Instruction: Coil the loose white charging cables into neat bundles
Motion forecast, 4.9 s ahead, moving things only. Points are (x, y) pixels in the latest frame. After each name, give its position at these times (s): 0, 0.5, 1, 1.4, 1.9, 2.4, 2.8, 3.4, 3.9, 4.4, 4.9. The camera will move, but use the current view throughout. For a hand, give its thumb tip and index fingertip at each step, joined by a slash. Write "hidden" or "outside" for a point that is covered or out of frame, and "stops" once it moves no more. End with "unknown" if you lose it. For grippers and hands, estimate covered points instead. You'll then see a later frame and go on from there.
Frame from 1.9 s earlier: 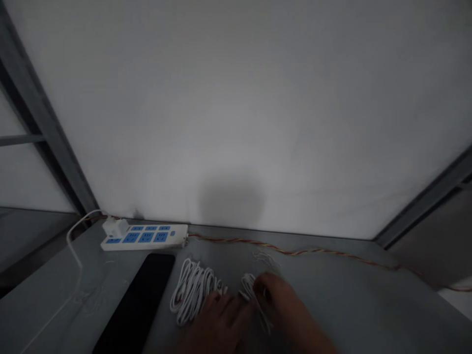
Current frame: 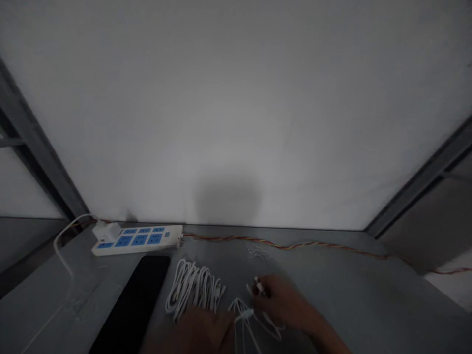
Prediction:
white charging cable: (247, 317) (240, 294) (234, 279) (234, 280) (234, 281) (235, 281) (234, 281) (233, 281) (233, 281) (234, 294) (237, 300)
left hand: (229, 322)/(230, 329) (211, 280)/(214, 271) (210, 280)/(215, 272) (210, 284)/(221, 274) (211, 284)/(222, 275) (211, 283)/(221, 275) (210, 281)/(220, 272) (210, 284)/(220, 275) (211, 284)/(222, 276) (209, 273)/(212, 263) (208, 301)/(204, 306)
right hand: (257, 298)/(260, 305) (262, 263)/(259, 273) (256, 275)/(251, 274) (256, 277)/(250, 276) (257, 278)/(249, 274) (257, 276)/(250, 273) (257, 278)/(249, 272) (256, 275)/(247, 272) (256, 275)/(247, 273) (257, 271)/(251, 262) (260, 284)/(262, 275)

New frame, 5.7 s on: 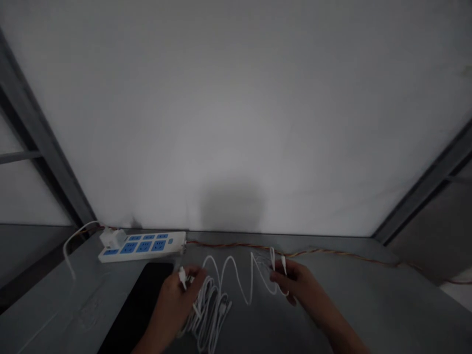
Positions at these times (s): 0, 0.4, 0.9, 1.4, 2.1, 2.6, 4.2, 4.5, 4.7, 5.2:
white charging cable: (236, 278) (237, 271) (236, 272) (236, 272) (241, 297) (240, 302) (240, 292) (240, 293) (242, 293) (244, 296)
left hand: (206, 268)/(204, 283) (192, 257)/(192, 262) (194, 259)/(193, 259) (187, 257)/(187, 254) (202, 264)/(199, 280) (215, 300)/(220, 287) (224, 309)/(231, 282) (232, 322)/(236, 283) (227, 318)/(237, 287) (224, 316)/(237, 292)
right hand: (269, 270)/(272, 274) (279, 260)/(281, 263) (278, 261)/(281, 272) (281, 259)/(283, 270) (271, 275)/(276, 283) (252, 292)/(258, 302) (233, 305)/(227, 297) (231, 310)/(228, 312) (232, 305)/(233, 301) (233, 309)/(231, 279)

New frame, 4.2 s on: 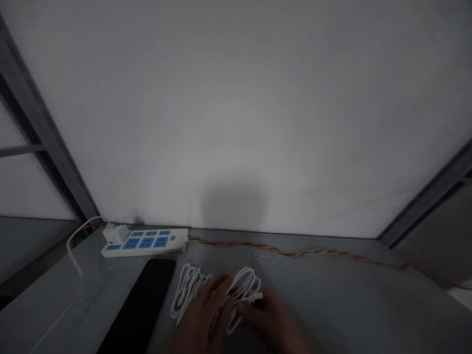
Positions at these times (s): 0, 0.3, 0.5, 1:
left hand: (226, 308)/(234, 281) (235, 321)/(239, 282) (230, 317)/(240, 286) (226, 315)/(240, 291)
right hand: (236, 305)/(229, 295) (234, 309)/(230, 311) (235, 304)/(235, 300) (236, 309)/(233, 278)

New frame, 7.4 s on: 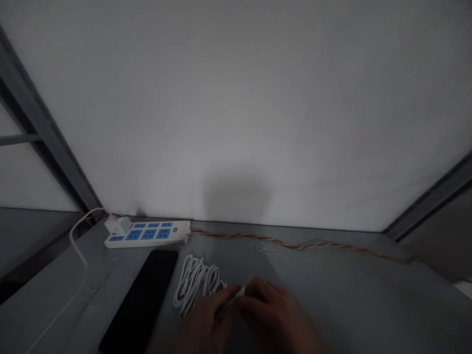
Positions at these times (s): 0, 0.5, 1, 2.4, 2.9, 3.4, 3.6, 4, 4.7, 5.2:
white charging cable: (240, 293) (233, 310) (233, 305) (231, 286) (227, 290) (227, 306) (240, 309) (251, 302) (235, 296) (233, 298)
left hand: (235, 307)/(241, 287) (244, 313)/(251, 296) unknown
right hand: (242, 306)/(231, 309) (241, 305)/(230, 300) (244, 303)/(236, 302) (238, 296)/(235, 298) (236, 295)/(238, 301) (241, 295)/(240, 300) (244, 290)/(247, 299) (245, 303)/(244, 306) (245, 295)/(247, 307) (241, 299)/(242, 306)

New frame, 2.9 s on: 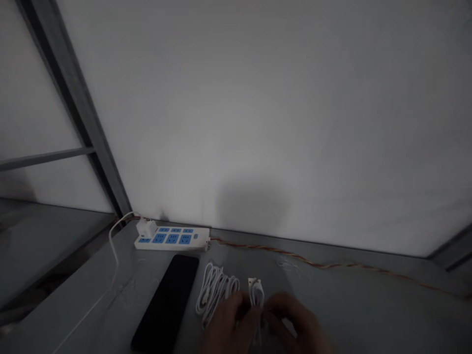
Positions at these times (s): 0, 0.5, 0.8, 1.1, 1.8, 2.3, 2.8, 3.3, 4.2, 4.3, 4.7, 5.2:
white charging cable: (256, 303) (258, 319) (270, 325) (281, 319) (265, 311) (262, 312) (276, 316) (354, 288) (382, 311) stops
white charging cable: hidden hidden hidden hidden hidden hidden (234, 288) (253, 320) (260, 324) (258, 322) (262, 315) (263, 317)
left hand: (257, 306)/(260, 312) (255, 296)/(252, 282) (261, 314)/(268, 304) (262, 318)/(266, 309) (251, 323)/(265, 299) (256, 313)/(261, 324) (257, 320)/(266, 303) (252, 331)/(256, 313) (257, 309)/(259, 296) (256, 308)/(257, 295) (251, 303)/(252, 288) (252, 292)/(246, 284)
right hand: (262, 310)/(263, 316) (266, 310)/(265, 316) (270, 306)/(272, 316) (270, 319)/(269, 323) (270, 312)/(272, 324) (266, 314)/(267, 323) (273, 297)/(269, 297) (355, 283)/(353, 290) (257, 307)/(252, 303) unknown

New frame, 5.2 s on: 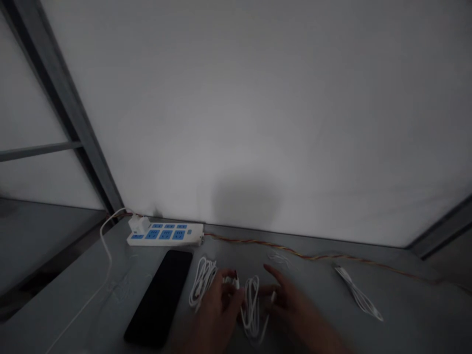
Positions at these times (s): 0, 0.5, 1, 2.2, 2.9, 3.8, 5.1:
white charging cable: (252, 306) (260, 296) (256, 290) (245, 271) (246, 271) (255, 291) (253, 280)
left hand: (243, 283)/(237, 276) (207, 249)/(205, 256) (236, 276)/(232, 272) (238, 290)/(242, 288) (237, 292)/(243, 290) (229, 269)/(230, 255) (209, 252)/(211, 262)
right hand: (265, 302)/(260, 264) (304, 252)/(297, 259) (275, 280)/(267, 280) (278, 289)/(271, 292) (277, 291)/(272, 294) (278, 280)/(276, 277) (298, 262)/(302, 271)

